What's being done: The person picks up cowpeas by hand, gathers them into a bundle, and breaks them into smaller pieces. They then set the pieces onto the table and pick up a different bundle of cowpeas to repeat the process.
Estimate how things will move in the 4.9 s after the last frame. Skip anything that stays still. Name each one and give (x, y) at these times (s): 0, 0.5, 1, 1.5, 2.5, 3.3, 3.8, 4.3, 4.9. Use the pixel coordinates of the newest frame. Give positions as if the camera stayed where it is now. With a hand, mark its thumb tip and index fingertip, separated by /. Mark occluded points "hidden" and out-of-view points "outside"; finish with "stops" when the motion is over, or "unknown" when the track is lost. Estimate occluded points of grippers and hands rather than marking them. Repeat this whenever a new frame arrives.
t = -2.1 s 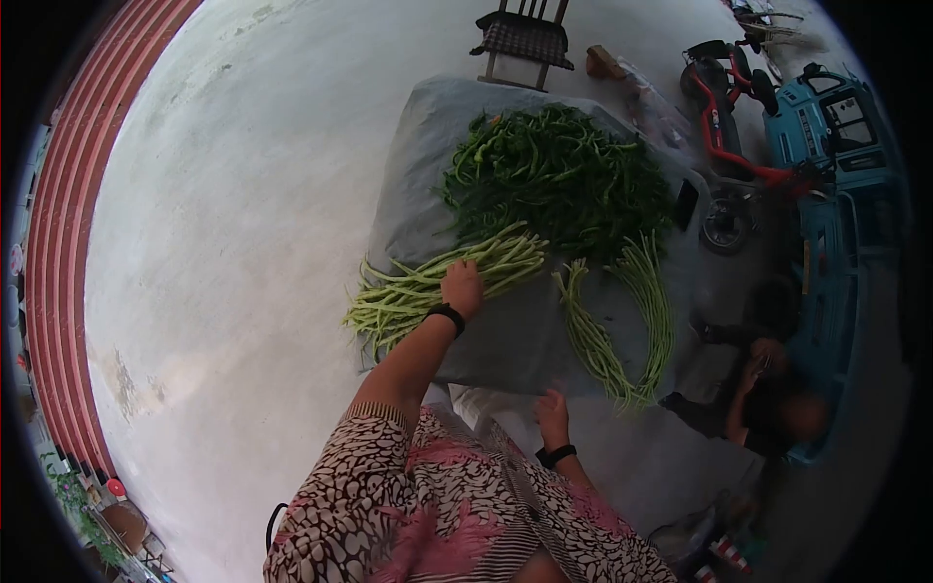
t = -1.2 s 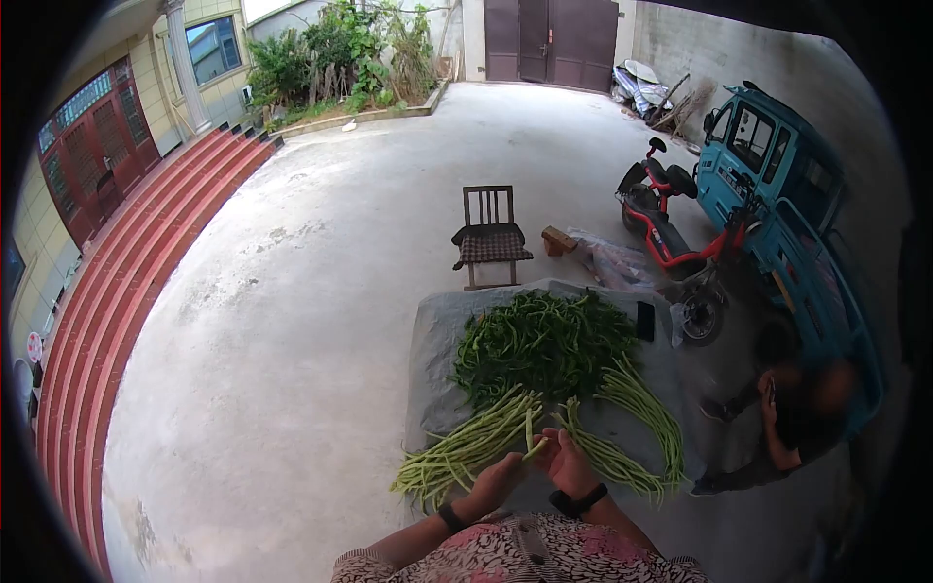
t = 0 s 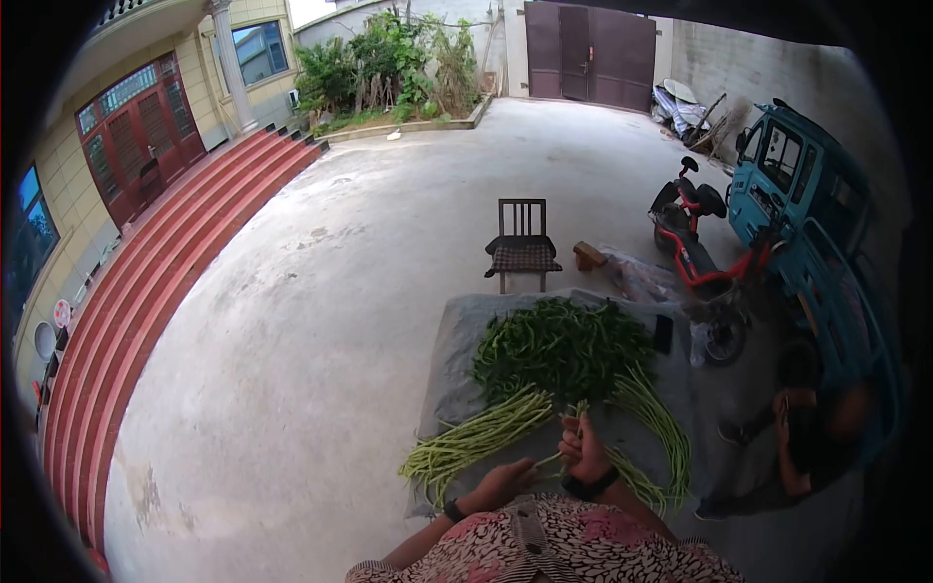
bundle of long green cowpeas: (566, 445) (576, 456) (539, 453) (545, 464) (578, 462) (584, 480) (585, 479) (597, 468) (608, 481)
left hand: (530, 473)/(530, 472) (529, 478)/(526, 480) (525, 474)/(521, 458) (541, 481)/(539, 466) (518, 484)/(515, 480) (483, 454)/(490, 441) (489, 435)/(482, 429) (553, 464)/(553, 457) (567, 492)/(563, 484)
right hand: (583, 414)/(564, 422) (621, 401)/(606, 403) (552, 444)/(539, 438) (551, 439)/(535, 450) (633, 415)/(614, 430) (619, 448)/(602, 456) (614, 444)/(602, 452) (617, 437)/(611, 434) (640, 450)/(622, 455)

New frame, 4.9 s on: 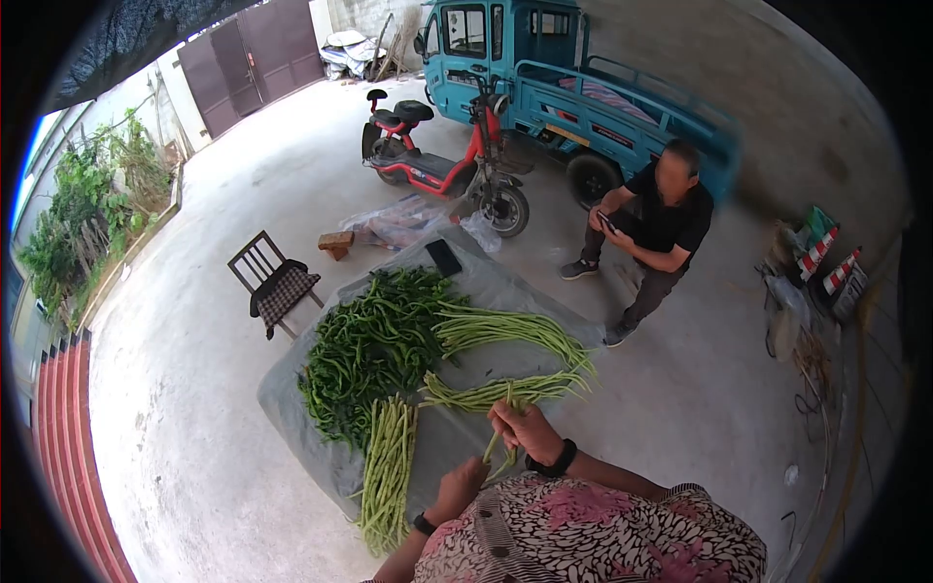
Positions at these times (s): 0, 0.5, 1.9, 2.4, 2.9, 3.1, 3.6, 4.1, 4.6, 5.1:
bundle of long green cowpeas: (506, 440) (502, 438) (496, 470) (481, 474) (480, 463) (485, 458) (482, 457) (472, 447) (476, 444) (478, 462)
left hand: (487, 471)/(477, 469) (473, 478)/(466, 478) (382, 479)/(377, 477) (400, 472)/(391, 469) (459, 481)/(453, 474) (464, 487)/(456, 481) (467, 490)/(457, 484) (483, 466)/(475, 457) (480, 463)/(485, 450) (490, 481)/(487, 457)
right hand: (503, 403)/(492, 418) (506, 408)/(497, 423) (513, 410)/(504, 429) (464, 428)/(461, 423) (488, 407)/(476, 419) (485, 410)/(474, 423) (480, 414)/(467, 426) (472, 420)/(457, 433) (481, 408)/(457, 420) (473, 412)/(465, 432)

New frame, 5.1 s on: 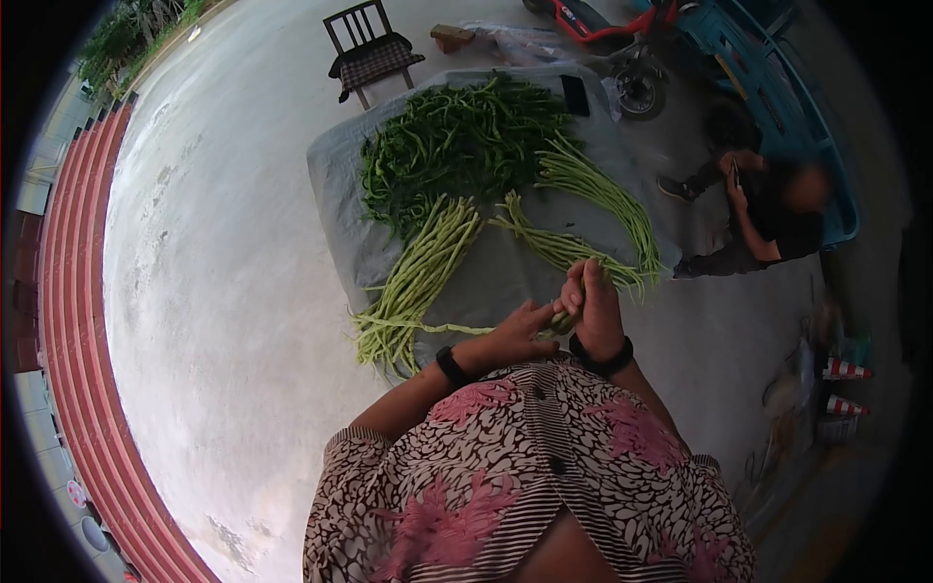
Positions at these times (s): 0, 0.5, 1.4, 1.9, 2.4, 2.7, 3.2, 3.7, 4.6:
bundle of long green cowpeas: (561, 316) (592, 306) (598, 338) (569, 321) (567, 308) (601, 305) (590, 315) stops
left hand: (553, 343)/(563, 315) (468, 332)/(463, 325) (461, 278)/(459, 259) (503, 294)/(502, 283) (542, 330)/(540, 319) (496, 344)/(494, 336) (426, 280)/(430, 267) (425, 289)/(430, 262) (484, 264)/(481, 263)
right hand: (599, 259)/(572, 276) (703, 251)/(682, 259) (697, 284)/(674, 292) (587, 266)/(578, 251) (576, 272)/(566, 287) (657, 271)/(633, 278) (699, 272)/(672, 282) (678, 266)/(652, 279) (596, 268)/(592, 258)

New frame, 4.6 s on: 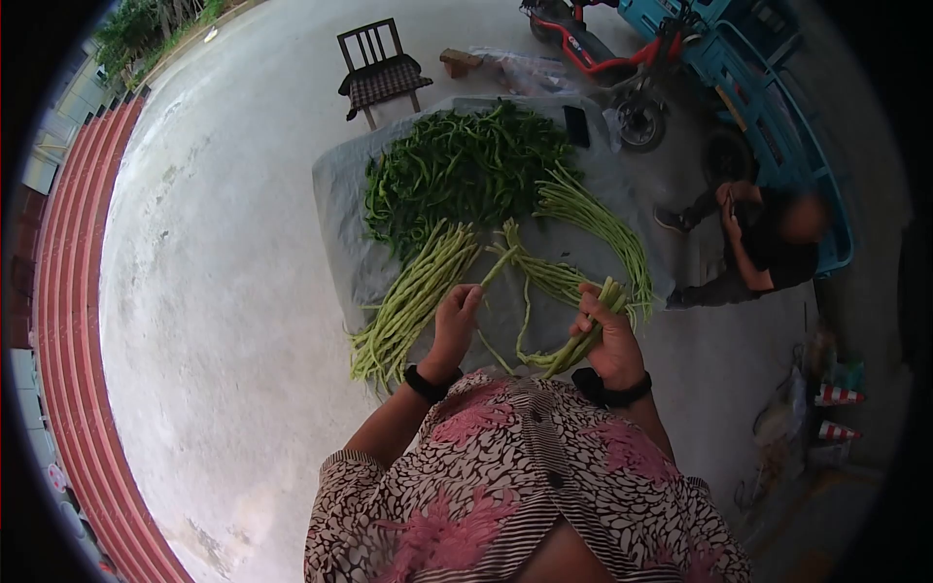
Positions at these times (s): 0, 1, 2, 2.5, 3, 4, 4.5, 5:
bundle of long green cowpeas: (577, 343) (608, 351) (589, 366) (593, 339) (587, 335) (578, 337) stops
left hand: (481, 290)/(478, 289) (555, 385)/(554, 375) (435, 306)/(431, 291) (465, 279)/(463, 276) (552, 319)/(549, 309) (438, 321)/(436, 303) (435, 304)/(427, 296) (516, 309)/(514, 279)
right hand: (589, 298)/(586, 288) (647, 340)/(632, 350) (636, 329)/(620, 343) (603, 305)/(600, 297) (606, 298)/(599, 274) (581, 322)/(573, 313) (579, 319)/(571, 308) (590, 302)/(580, 295)

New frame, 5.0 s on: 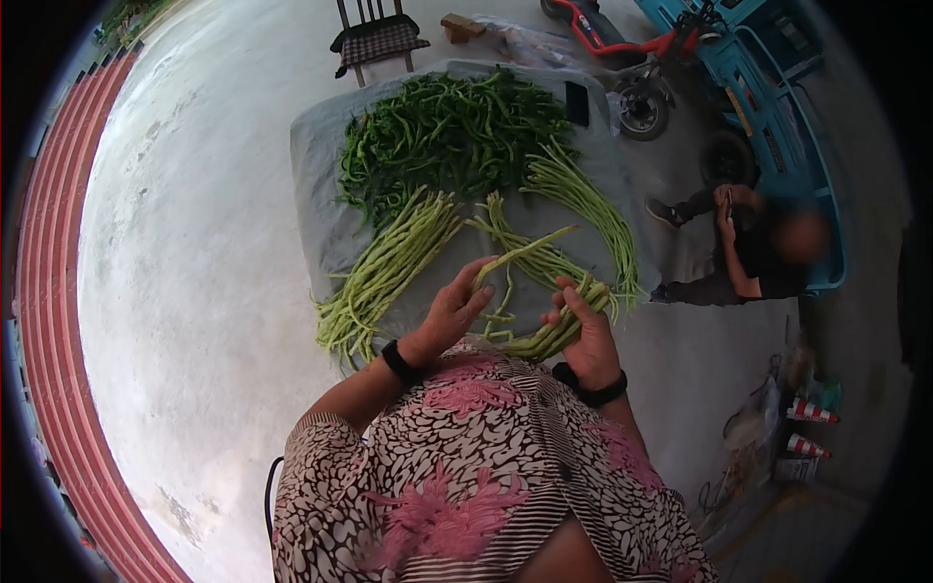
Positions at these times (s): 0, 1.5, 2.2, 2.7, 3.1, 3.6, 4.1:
bundle of long green cowpeas: (554, 334) (566, 334) (553, 331) (549, 327) (538, 323) stops
left hand: (492, 292)/(493, 259) (405, 266)/(404, 251) (468, 277)/(462, 262) (516, 334)/(525, 310) (468, 322)/(468, 315) (398, 282)/(406, 266) (409, 266)/(402, 253)
right hand: (574, 292)/(563, 283) (605, 304)/(592, 312) (577, 294)/(571, 281) (567, 297)/(559, 282) (575, 298)/(566, 294) (579, 314)/(570, 306) (580, 309)/(570, 305)

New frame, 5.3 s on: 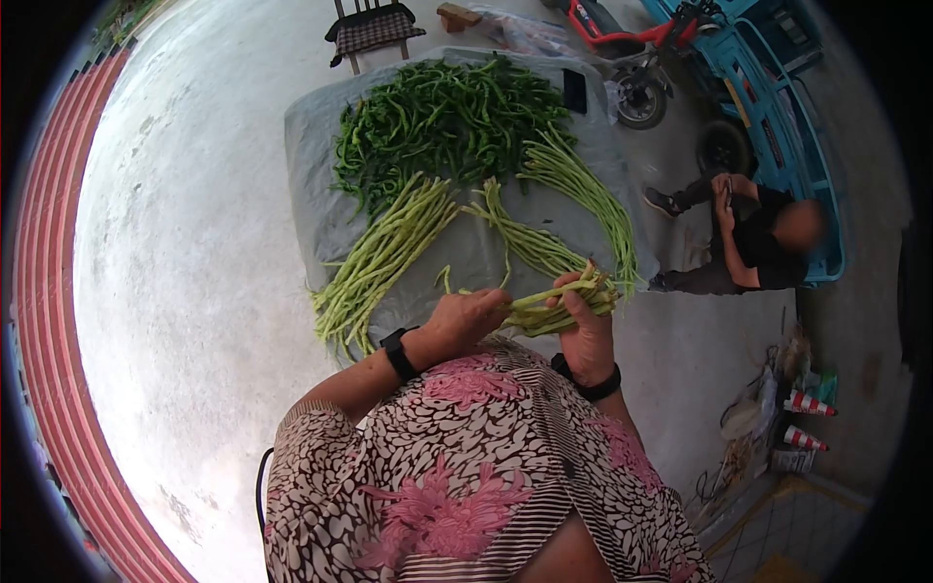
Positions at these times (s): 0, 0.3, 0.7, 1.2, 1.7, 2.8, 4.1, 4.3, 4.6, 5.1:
bundle of long green cowpeas: (548, 312) (540, 310) (547, 326) (544, 329) (540, 326) (540, 315) (536, 331) (530, 328) (528, 334) (528, 317)
left hand: (501, 320)/(503, 306) (452, 312)/(455, 306) (389, 303)/(396, 301) (405, 247)/(410, 228) (411, 243)/(402, 236) (499, 324)/(507, 302) (411, 239)/(409, 226) (404, 245)/(399, 240) (431, 247)/(428, 242) (504, 319)/(508, 304)
right hand: (571, 294)/(572, 276) (583, 293)/(580, 284) (607, 307)/(597, 299) (586, 311)/(576, 303) (576, 300)/(572, 291) (569, 295)/(566, 287) (578, 319)/(573, 308) (565, 317)/(564, 298) (559, 321)/(561, 304) (544, 295)/(541, 276)

